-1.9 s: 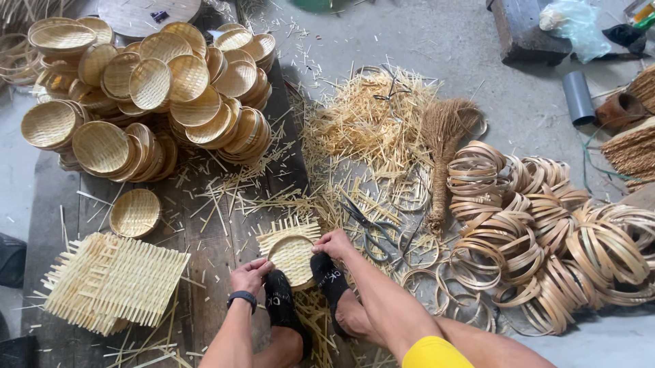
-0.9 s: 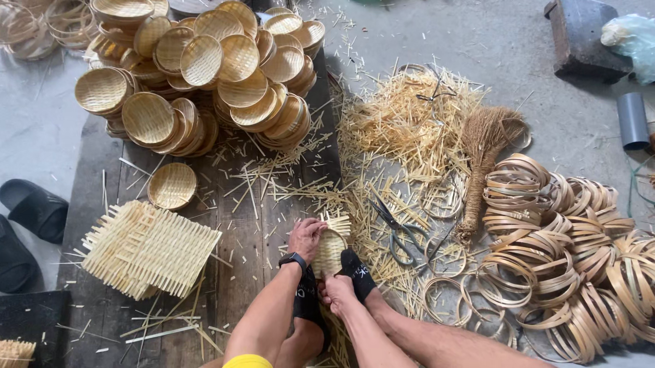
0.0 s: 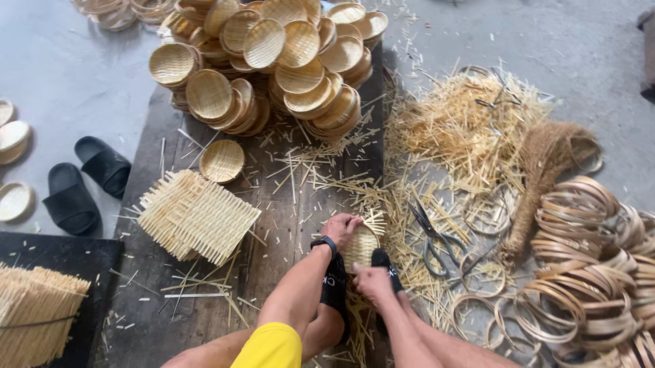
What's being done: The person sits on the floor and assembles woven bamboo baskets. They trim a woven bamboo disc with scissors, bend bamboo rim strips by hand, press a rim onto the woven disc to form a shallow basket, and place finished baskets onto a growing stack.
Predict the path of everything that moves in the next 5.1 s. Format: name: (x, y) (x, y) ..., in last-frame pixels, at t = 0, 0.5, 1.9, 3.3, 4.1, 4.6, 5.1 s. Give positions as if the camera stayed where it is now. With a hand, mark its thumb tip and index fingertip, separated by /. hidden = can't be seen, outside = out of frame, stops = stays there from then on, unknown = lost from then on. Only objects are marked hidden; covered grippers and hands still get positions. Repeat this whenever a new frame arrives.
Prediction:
round woven bamboo basket with rim: (359, 245) (354, 253) (376, 249) (361, 229) (364, 227) (361, 233) (361, 233)
large metal scissors: (432, 236) (432, 236) (435, 265) (416, 269) (402, 255) stops
left hand: (360, 220)/(359, 219) (358, 221)/(354, 224) (364, 266)/(367, 226) (364, 260)/(356, 231) (380, 260)/(355, 228) (365, 265)/(366, 232) (357, 268)/(370, 238)
right hand: (357, 262)/(358, 281) (366, 233)/(372, 240) (421, 277)/(428, 276) (407, 276)/(420, 281) (418, 265)/(427, 264) (419, 259)/(429, 262) (417, 264)/(426, 258)

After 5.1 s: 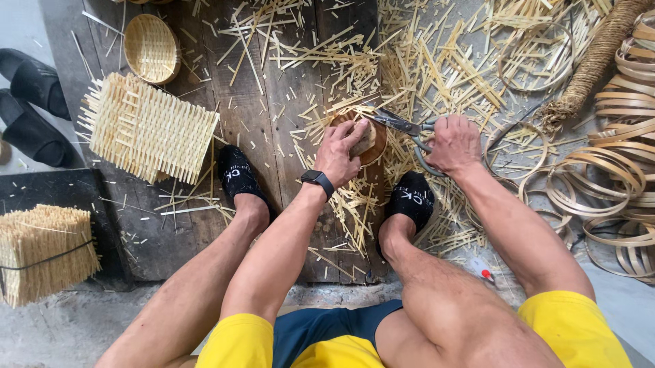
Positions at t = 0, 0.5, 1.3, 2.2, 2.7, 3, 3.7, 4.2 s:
round woven bamboo basket with rim: (355, 117) (356, 117) (355, 115) (354, 117) (356, 116) (359, 121) (361, 121) (373, 139)
large metal scissors: (414, 130) (413, 129) (409, 126) (410, 128) (411, 127) (406, 126) (426, 124) (444, 106)
round wooden mold with knob: (358, 137) (358, 137) (355, 136) (354, 137) (355, 138) (359, 140) (361, 141) (371, 159)
left hand: (354, 160)/(366, 122) (345, 156)/(372, 130) (363, 157)/(359, 119) (349, 152)/(355, 115) (364, 163)/(367, 129) (365, 163)/(380, 139) (370, 167)/(374, 136) (363, 127)/(364, 121)
right hand: (431, 142)/(443, 133) (434, 139)/(442, 130) (426, 135)/(440, 129) (430, 136)/(437, 132) (431, 133)/(442, 133) (417, 140)/(437, 124) (435, 139)/(450, 138) (389, 144)/(389, 139)

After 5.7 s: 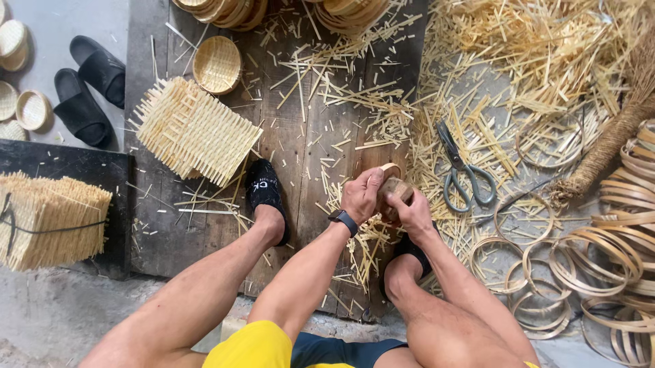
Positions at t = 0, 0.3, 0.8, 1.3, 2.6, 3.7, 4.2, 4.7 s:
round woven bamboo basket with rim: (385, 172) (342, 175) hidden hidden hidden outside stops
round wooden mold with knob: (394, 194) (425, 190) (419, 194) (376, 178) hidden hidden hidden hidden
square woven bamboo mat: (201, 131) (201, 131) (201, 131) (201, 131) (365, 186) (376, 203) stops
thin bamboo rim strip: hidden hidden hidden hidden hidden (440, 186) (387, 286) (359, 147)
left hand: (377, 170)/(378, 169) (332, 139)/(332, 153) (331, 105)/(332, 107) (339, 166)/(328, 147) (339, 186)/(337, 179) (391, 178)/(400, 166) (371, 154)/(369, 213) (295, 126)/(318, 140)
right hand: (391, 193)/(393, 191) (440, 191)/(425, 186) (433, 194)/(417, 191) (396, 183)/(394, 174) (390, 191)/(397, 186) (446, 216)/(458, 189) (379, 220)/(391, 217) (449, 138)/(413, 160)

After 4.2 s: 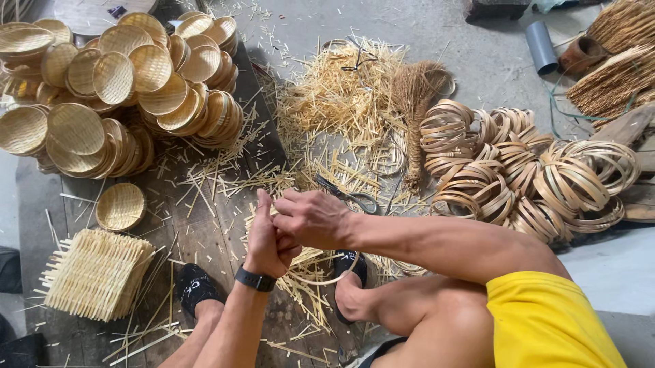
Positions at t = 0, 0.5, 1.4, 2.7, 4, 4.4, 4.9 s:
square woven bamboo mat: (297, 256) (297, 256) (297, 256) (287, 234) stops
thin bamboo rim strip: (312, 274) (243, 185) (282, 223) (286, 237) (294, 235) stops
left hand: (257, 191)/(273, 228) (195, 192)/(214, 193) (258, 221)/(255, 218) (264, 241)/(258, 239) (283, 213)/(286, 213) stops
right hand: (282, 230)/(288, 222) (290, 156)/(278, 176) (304, 204)/(306, 204) (302, 224)/(302, 221) (292, 259)/(292, 264) (296, 261)/(297, 268) (298, 217)/(306, 223)

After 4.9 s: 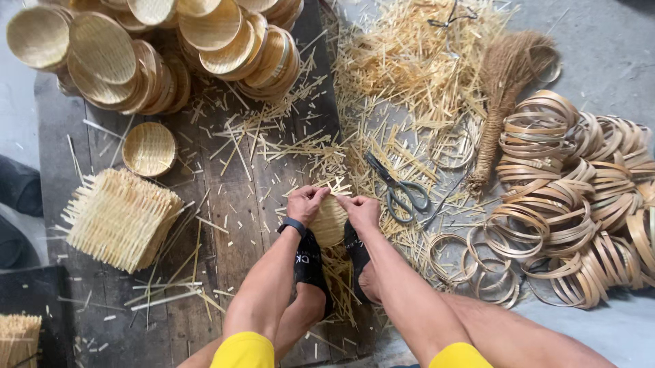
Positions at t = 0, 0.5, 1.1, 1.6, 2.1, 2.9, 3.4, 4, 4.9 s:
large metal scissors: (395, 186) (395, 186) (388, 182) (397, 212) (375, 205) (374, 204) (381, 204) (361, 206) (359, 211)
round wooden mold with knob: (396, 266) (396, 266) (326, 211) (333, 209) (329, 209) (332, 212) stops
square woven bamboo mat: (329, 218) (324, 218) (314, 194) (331, 192) (328, 190) (326, 194) (326, 196) stops
left hand: (327, 188)/(323, 189) (332, 202)/(325, 182) (327, 233)/(326, 211) (332, 226)/(347, 197) (338, 225)/(324, 194) (328, 231)/(335, 201) (327, 225)/(325, 200) (336, 228)/(332, 202) (334, 236)/(339, 213)
right hand: (338, 197)/(344, 205) (376, 172)/(383, 173) (394, 207)/(405, 188) (387, 226)/(404, 218) (385, 215)/(396, 204) (388, 204)/(394, 201) (389, 211)/(394, 206) (377, 217)/(385, 201) (378, 219)/(380, 203)

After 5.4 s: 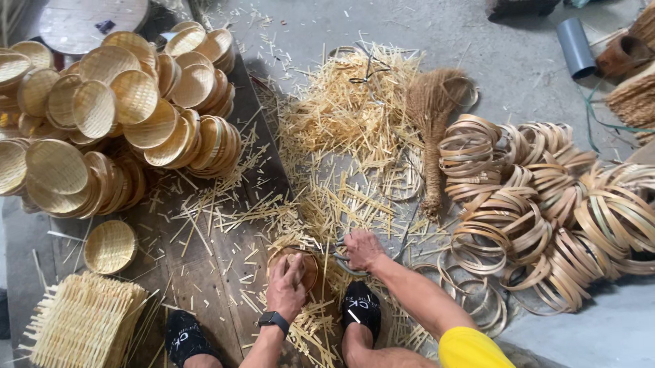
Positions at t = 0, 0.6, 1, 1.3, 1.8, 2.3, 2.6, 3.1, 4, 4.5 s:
large metal scissors: (334, 255) (331, 253) (331, 251) (332, 246) (355, 222) stops
round wooden mold with knob: (295, 271) (293, 273) (291, 269) (294, 268) (298, 275) (306, 282) (304, 272) (300, 272) (310, 257) (311, 260)
square woven bamboo mat: (293, 254) (294, 258) (290, 255) (292, 253) (295, 260) (306, 268) (305, 281) (302, 279) (290, 250) (292, 258)
left hand: (297, 285)/(296, 253) (292, 294)/(298, 259) (304, 284)/(302, 262) (298, 290)/(310, 270) (285, 253)/(280, 253) (295, 254)/(293, 252) (279, 269)/(285, 268) (282, 281)/(286, 274) (292, 262)/(285, 254) (287, 245)/(292, 244)
right hand: (355, 252)/(352, 244) (346, 258)/(353, 248) (348, 258)/(353, 244) (349, 246)/(358, 247) (340, 249)/(342, 243) (317, 263)/(320, 258) (324, 265)/(326, 270) (321, 268)/(324, 271) (313, 255)/(320, 241) (302, 270)/(315, 263)

